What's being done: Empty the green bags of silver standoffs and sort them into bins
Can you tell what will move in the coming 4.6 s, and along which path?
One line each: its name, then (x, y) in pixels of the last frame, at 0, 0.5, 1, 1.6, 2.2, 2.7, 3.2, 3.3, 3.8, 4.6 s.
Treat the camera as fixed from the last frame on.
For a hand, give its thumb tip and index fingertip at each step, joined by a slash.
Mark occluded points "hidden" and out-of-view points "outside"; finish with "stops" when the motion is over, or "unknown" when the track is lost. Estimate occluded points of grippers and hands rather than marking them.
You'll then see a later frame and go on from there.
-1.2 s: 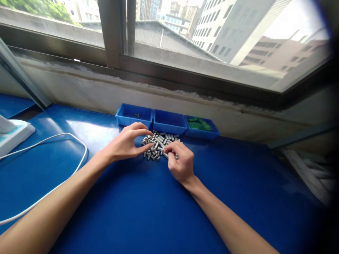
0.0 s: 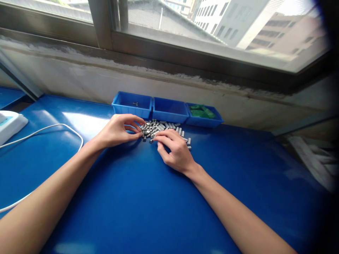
small silver standoff: (143, 133) (145, 120) (134, 103) hidden hidden hidden hidden hidden hidden hidden
small silver standoff: hidden hidden hidden hidden (141, 126) (144, 121) (138, 103) (136, 104) hidden hidden
small silver standoff: hidden hidden hidden hidden hidden hidden hidden hidden (141, 129) (147, 123)
left hand: (145, 135)/(146, 125) (144, 118)/(143, 114) (137, 104)/(134, 104) (139, 115)/(142, 114) (140, 128)/(142, 127) (146, 122)/(143, 121) (138, 106)/(136, 103) (138, 107)/(136, 100) (139, 130)/(143, 128) (149, 126)/(148, 118)

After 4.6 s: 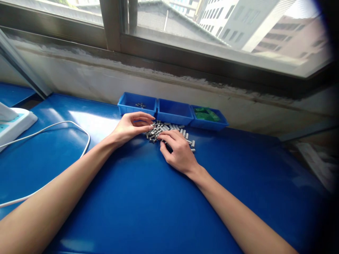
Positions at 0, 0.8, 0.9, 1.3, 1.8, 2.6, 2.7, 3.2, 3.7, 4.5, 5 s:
left hand: (154, 128)/(153, 120) (146, 110)/(144, 101) (148, 116)/(148, 110) (144, 131)/(150, 130) (142, 128)/(148, 122) (158, 124)/(154, 127) (156, 121)/(152, 123) (148, 117)/(149, 111) (145, 132)/(148, 130) (146, 132)/(149, 131) (149, 127)/(151, 123)

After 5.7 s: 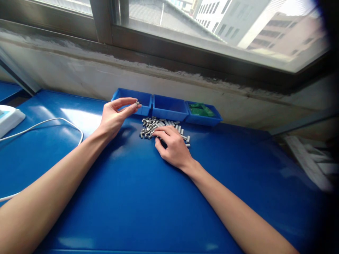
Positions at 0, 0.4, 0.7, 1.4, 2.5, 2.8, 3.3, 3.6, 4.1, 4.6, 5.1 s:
small silver standoff: hidden hidden hidden (144, 125) (130, 100) hidden hidden hidden hidden hidden hidden
small silver standoff: hidden hidden hidden hidden hidden hidden (143, 124) (148, 120) (146, 117) hidden hidden
left hand: (140, 106)/(137, 101) (140, 111)/(141, 107) (141, 126)/(145, 124) (142, 126)/(145, 124) (135, 98)/(131, 98) (139, 107)/(138, 105) (142, 125)/(144, 123) (152, 121)/(146, 122) (148, 115)/(145, 114) (144, 112)/(145, 108) (143, 125)/(145, 124)

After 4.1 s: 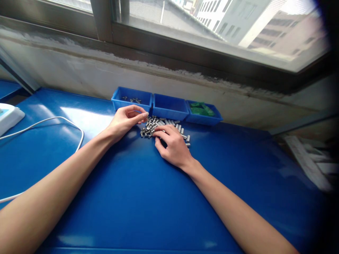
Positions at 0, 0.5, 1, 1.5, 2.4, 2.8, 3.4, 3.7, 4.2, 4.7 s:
small silver standoff: hidden hidden hidden (142, 121) (146, 114) (138, 100) hidden hidden hidden hidden
small silver standoff: hidden hidden hidden hidden hidden hidden hidden (142, 129) (141, 118) (135, 100)
left hand: (148, 114)/(145, 113) (144, 112)/(146, 107) (143, 124)/(146, 123) (141, 121)/(145, 121) (145, 112)/(145, 108) (139, 103)/(142, 97) (147, 138)/(145, 128) (143, 132)/(145, 126) (142, 121)/(143, 109) (137, 101)/(134, 99)

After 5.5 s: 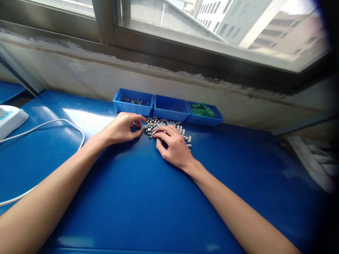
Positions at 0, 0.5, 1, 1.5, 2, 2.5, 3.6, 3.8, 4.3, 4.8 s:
small silver standoff: (143, 128) (145, 122) (140, 106) hidden hidden hidden hidden hidden hidden hidden
small silver standoff: hidden hidden hidden hidden (145, 125) (148, 116) hidden hidden hidden hidden
small silver standoff: hidden hidden hidden hidden hidden hidden hidden (147, 126) (145, 117) (137, 102)
left hand: (142, 131)/(148, 123) (148, 125)/(148, 116) (144, 107)/(139, 108) (144, 113)/(144, 110) (146, 126)/(147, 126) (150, 118)/(143, 120) (147, 127)/(150, 126) (146, 127)/(148, 127) (149, 115)/(147, 110) (141, 103)/(138, 100)

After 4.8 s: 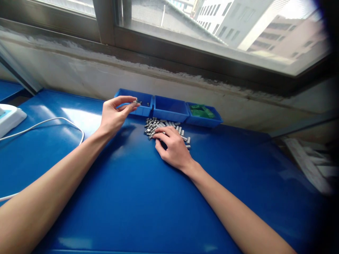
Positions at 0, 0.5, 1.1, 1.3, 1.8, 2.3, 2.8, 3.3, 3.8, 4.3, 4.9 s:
small silver standoff: hidden hidden hidden (145, 123) (146, 116) (135, 101) hidden hidden hidden hidden hidden
small silver standoff: hidden hidden hidden hidden hidden hidden hidden hidden (147, 125) (142, 114) hidden
left hand: (140, 103)/(138, 100) (146, 122)/(149, 119) (144, 127)/(147, 126) (143, 124)/(150, 120) (149, 117)/(146, 118) (138, 101)/(136, 101) (149, 122)/(149, 118) (147, 129)/(150, 125) (148, 126)/(149, 123) (145, 111)/(143, 112) (140, 104)/(137, 95)

